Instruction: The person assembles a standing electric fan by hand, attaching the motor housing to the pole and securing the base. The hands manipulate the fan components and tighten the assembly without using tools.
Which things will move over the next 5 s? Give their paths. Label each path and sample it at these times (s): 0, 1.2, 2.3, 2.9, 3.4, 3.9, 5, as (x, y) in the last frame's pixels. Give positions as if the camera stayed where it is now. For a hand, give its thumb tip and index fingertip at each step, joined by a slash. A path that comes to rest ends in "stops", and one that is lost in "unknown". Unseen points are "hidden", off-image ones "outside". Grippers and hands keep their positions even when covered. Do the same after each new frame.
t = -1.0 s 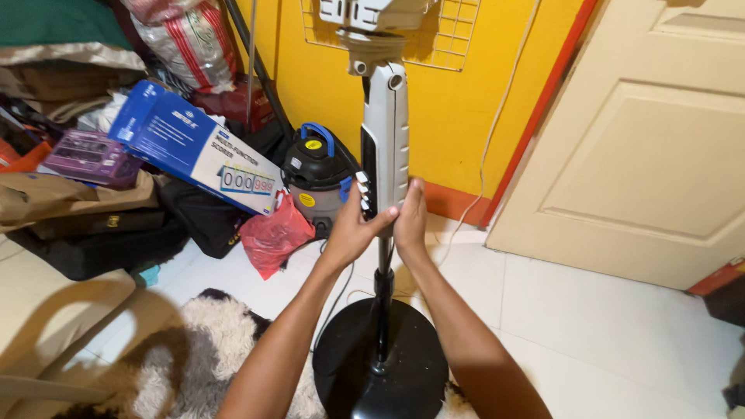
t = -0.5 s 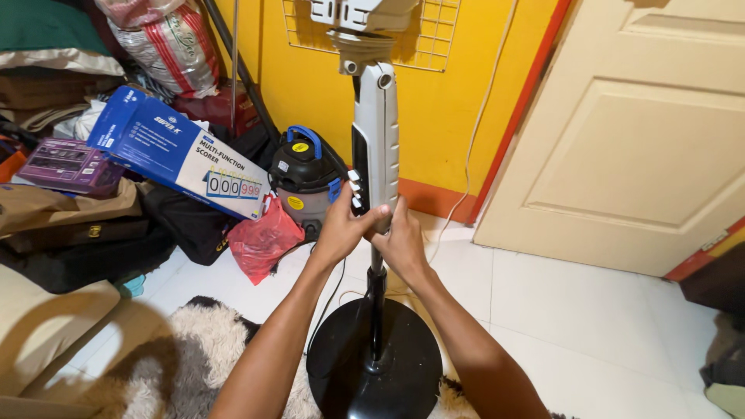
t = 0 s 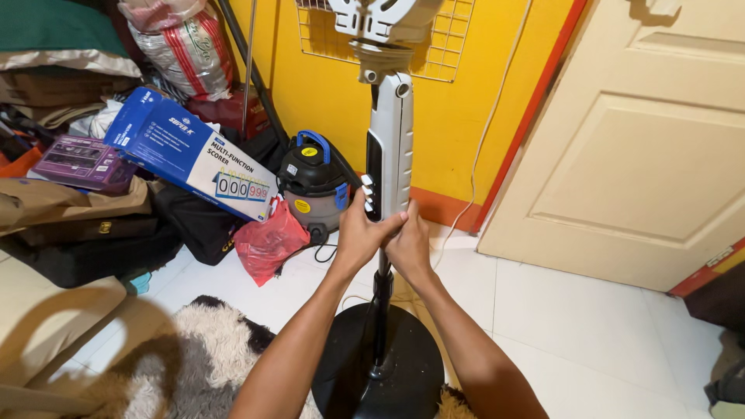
white fan motor housing with control column: (388, 84) (388, 81) (392, 86) (400, 144) (401, 155) (396, 142) (391, 158)
left hand: (404, 214)/(380, 190) (412, 134)/(403, 121) (421, 125)/(402, 105) (419, 206)/(394, 181) (417, 217)/(389, 190) (388, 200)/(394, 183) (385, 213)/(377, 201)
right hand: (380, 221)/(400, 208) (368, 221)/(398, 203) (448, 123)/(420, 125) (426, 182)/(405, 177) (413, 200)/(401, 191) (394, 184)/(413, 176) (385, 211)/(410, 193)

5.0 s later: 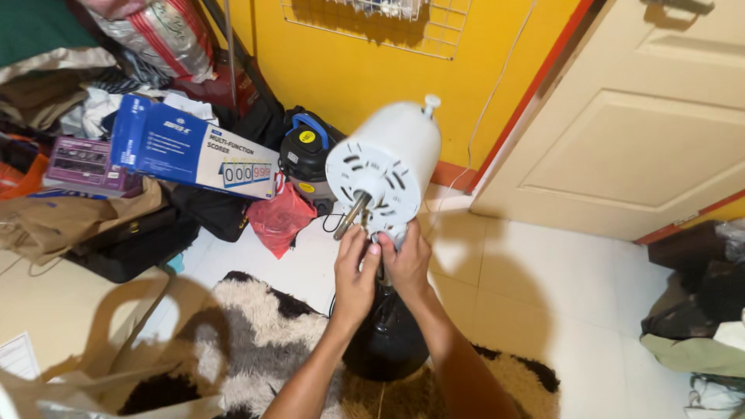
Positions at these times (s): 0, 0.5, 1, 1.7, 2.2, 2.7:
white fan motor housing with control column: (383, 180) (376, 206) (368, 239) (343, 245) (338, 242) (348, 210)
left hand: (377, 244)/(370, 227) (416, 258)/(383, 238) (406, 275)/(370, 263) (406, 254)/(386, 264) (411, 257)/(382, 273) (390, 316)/(362, 318)
right hand: (379, 230)/(402, 210) (407, 263)/(394, 236) (386, 249)/(378, 245) (344, 283)/(332, 281) (343, 269)/(334, 272) (379, 217)/(369, 215)

